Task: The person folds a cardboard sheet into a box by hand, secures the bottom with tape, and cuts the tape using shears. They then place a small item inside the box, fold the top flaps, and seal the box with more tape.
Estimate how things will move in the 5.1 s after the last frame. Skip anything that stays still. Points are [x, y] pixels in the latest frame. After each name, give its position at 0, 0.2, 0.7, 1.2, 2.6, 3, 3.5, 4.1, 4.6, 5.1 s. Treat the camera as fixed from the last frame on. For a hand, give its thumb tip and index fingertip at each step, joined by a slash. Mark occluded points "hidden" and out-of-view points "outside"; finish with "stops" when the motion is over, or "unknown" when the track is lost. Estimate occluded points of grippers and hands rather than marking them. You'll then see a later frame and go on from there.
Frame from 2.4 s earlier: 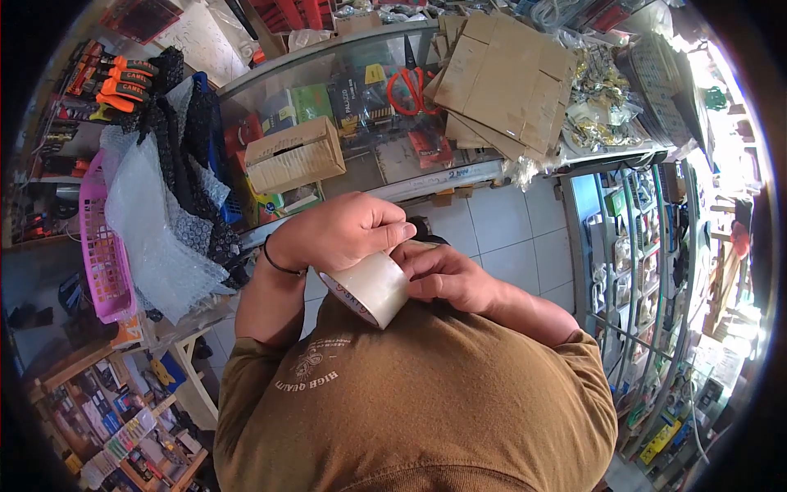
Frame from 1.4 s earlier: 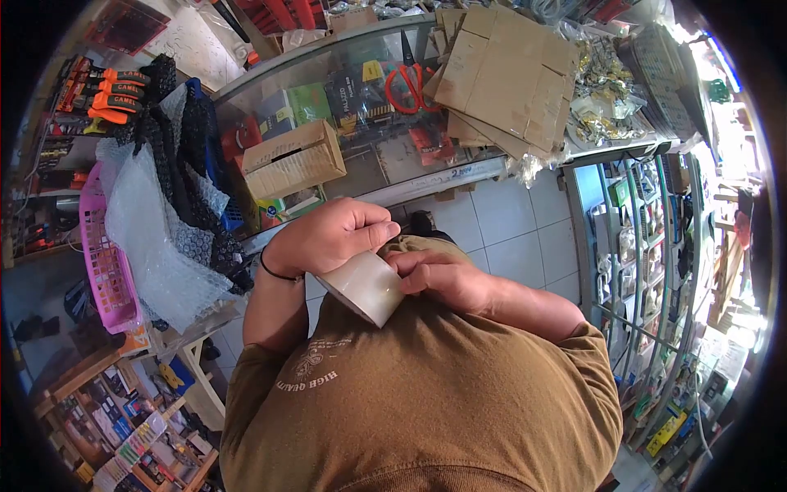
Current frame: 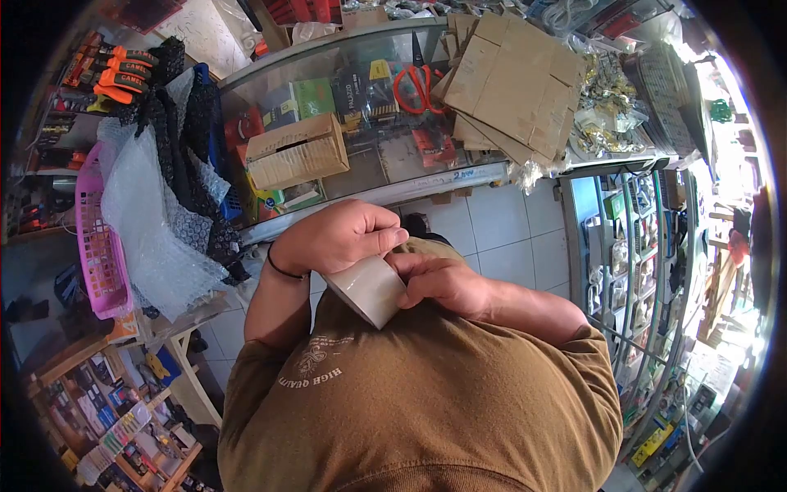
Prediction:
roll of clear packing tape: [366, 290] [366, 289] [364, 281] [362, 281] [361, 287] [364, 288] [372, 286] [402, 228] [432, 210] [382, 272]
left hand: [405, 238]/[377, 253] [404, 233]/[376, 250] [395, 224]/[376, 245] [392, 224]/[383, 243] [398, 229]/[379, 252] [401, 231]/[381, 254] [405, 232]/[385, 252] [325, 200]/[344, 223] [401, 232]/[395, 225] [386, 322]/[357, 301]
right hand: [401, 302]/[376, 294] [402, 303]/[371, 293] [405, 278]/[376, 280] [390, 270]/[384, 274] [398, 298]/[361, 284] [397, 281]/[391, 289] [411, 294]/[385, 288] [436, 249]/[420, 175] [440, 200]/[404, 148] [405, 257]/[348, 219]

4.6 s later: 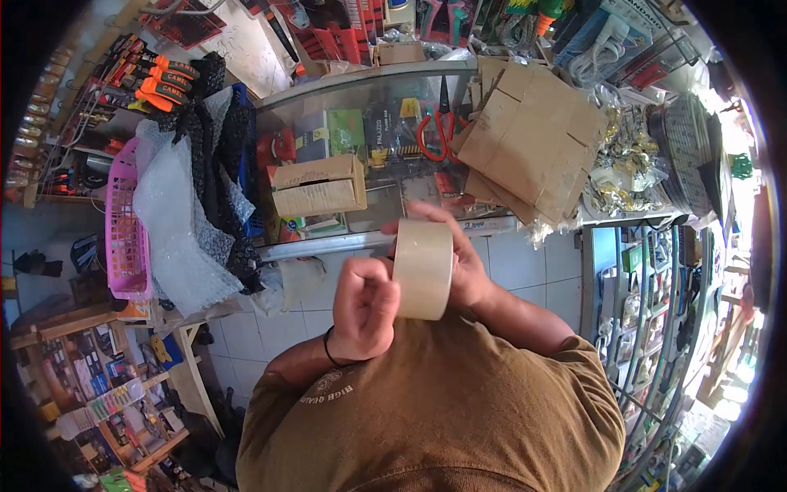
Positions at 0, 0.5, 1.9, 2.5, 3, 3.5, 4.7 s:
roll of clear packing tape: [422, 269] [369, 318] [321, 346] [316, 334] [324, 328] [319, 319] [325, 323]
left hand: [389, 287]/[386, 280] [367, 359]/[344, 338] [303, 361]/[309, 328] [292, 346]/[290, 337] [296, 337]/[294, 327] [294, 318]/[286, 311] [301, 321]/[296, 317]
right hand: [431, 261]/[410, 205] [389, 309]/[348, 267] [329, 340]/[312, 307] [324, 323]/[314, 294] [325, 315]/[320, 289] [318, 305]/[316, 282] [324, 306]/[322, 285]

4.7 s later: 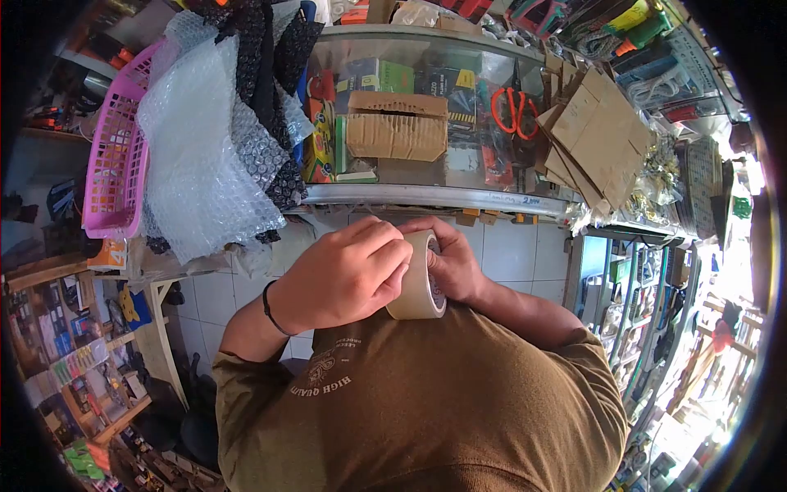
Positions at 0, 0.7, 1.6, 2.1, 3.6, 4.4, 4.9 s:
roll of clear packing tape: [417, 276] [417, 281] [424, 279] [452, 285] [396, 211] [407, 214] [407, 213]
left hand: [393, 270]/[397, 262] [394, 274]/[400, 269] [392, 254]/[390, 250] [419, 287]/[427, 245] [423, 263]/[387, 226] [424, 257]/[390, 216] [431, 264]/[397, 225]
right hand: [413, 255]/[399, 231] [411, 256]/[398, 236] [411, 246]/[392, 238] [440, 272]/[401, 269] [446, 367]/[474, 331] [485, 354]/[490, 317] [478, 365]/[483, 312]

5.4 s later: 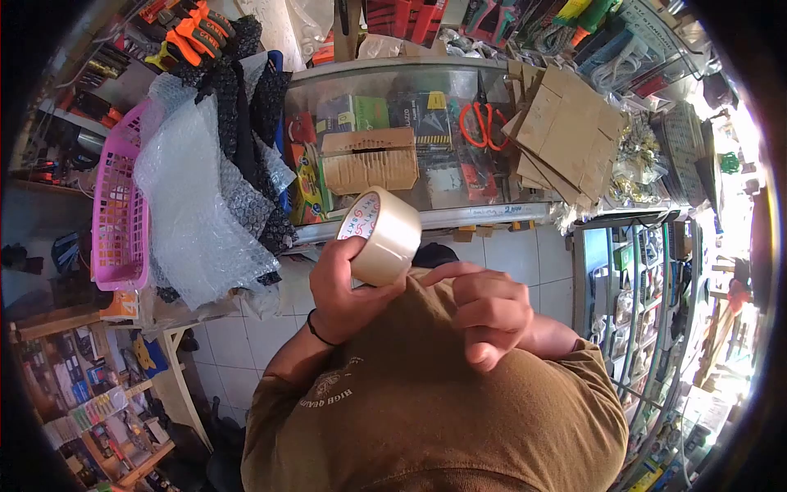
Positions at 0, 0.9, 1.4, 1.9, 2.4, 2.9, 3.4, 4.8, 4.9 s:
roll of clear packing tape: [379, 236] [376, 238] [381, 244] [385, 242] [389, 241] [391, 242] [397, 235] [424, 307] [427, 309]
left hand: [402, 272]/[363, 239] [401, 274]/[368, 248] [406, 278]/[372, 254] [409, 278]/[371, 249] [416, 275]/[376, 251] [419, 277]/[388, 252] [423, 260]/[376, 228] [417, 299]/[419, 291] [419, 300]/[422, 294]
right hand: [469, 362]/[459, 324] [434, 353]/[445, 316] [454, 348]/[455, 321] [497, 318]/[467, 308] [479, 336]/[473, 313] [452, 355]/[466, 322] [462, 257]/[463, 238] [438, 278]/[415, 265] [437, 279]/[414, 267]

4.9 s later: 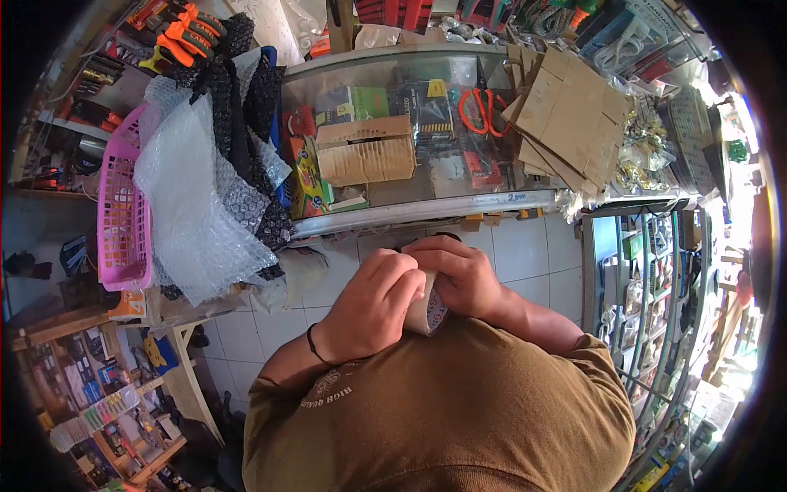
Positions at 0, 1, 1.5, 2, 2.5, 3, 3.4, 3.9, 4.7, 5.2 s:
roll of clear packing tape: [424, 301] [406, 288] [416, 294] [420, 306] [425, 310] [426, 304] [425, 304] [425, 306] stops
left hand: [415, 293]/[417, 287] [399, 301]/[384, 275] [415, 288]/[413, 272] [410, 264]/[407, 261] [419, 266]/[410, 266] [415, 259]/[410, 255] [409, 259]/[412, 254] [409, 259]/[409, 253] [406, 262]/[401, 258] [403, 266]/[397, 262]
right hand: [435, 271]/[410, 258] [429, 260]/[405, 248] [429, 262]/[405, 246] [420, 269]/[403, 253] [423, 273]/[400, 257] [409, 271]/[402, 254] [407, 272]/[401, 255] [403, 278]/[399, 256] stops

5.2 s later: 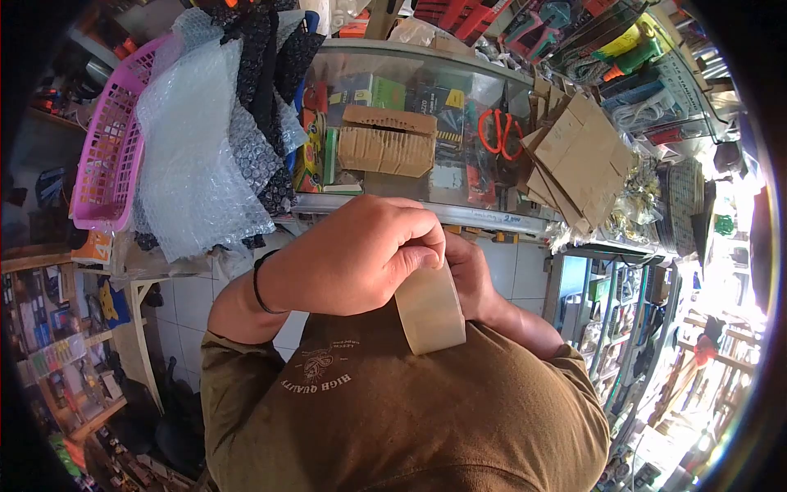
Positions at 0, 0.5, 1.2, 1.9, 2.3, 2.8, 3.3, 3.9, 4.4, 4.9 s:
roll of clear packing tape: [430, 305] [422, 289] [442, 265] [471, 250] [478, 211] [487, 223] [486, 219] [495, 194] [501, 268] [485, 289]
orange-handled shears: [502, 123] [502, 123] [502, 123] [502, 123] [502, 123] [502, 123] [502, 123] [502, 123] [499, 120] [488, 179]
left hand: [432, 259]/[427, 254] [424, 240]/[424, 232] [445, 220]/[450, 214] [493, 215]/[496, 209] [490, 217]/[491, 205] [486, 203]/[503, 181] [480, 199]/[492, 183] [485, 199]/[490, 195] [485, 272]/[505, 268] [502, 231]/[493, 233]
right hand: [408, 275]/[405, 253] [405, 257]/[404, 237] [436, 235]/[425, 223] [451, 228]/[445, 225] [484, 222]/[486, 182] [486, 204]/[488, 197] [485, 197]/[485, 193] [490, 174]/[498, 152] [476, 150]/[485, 139] [486, 193]/[503, 172]

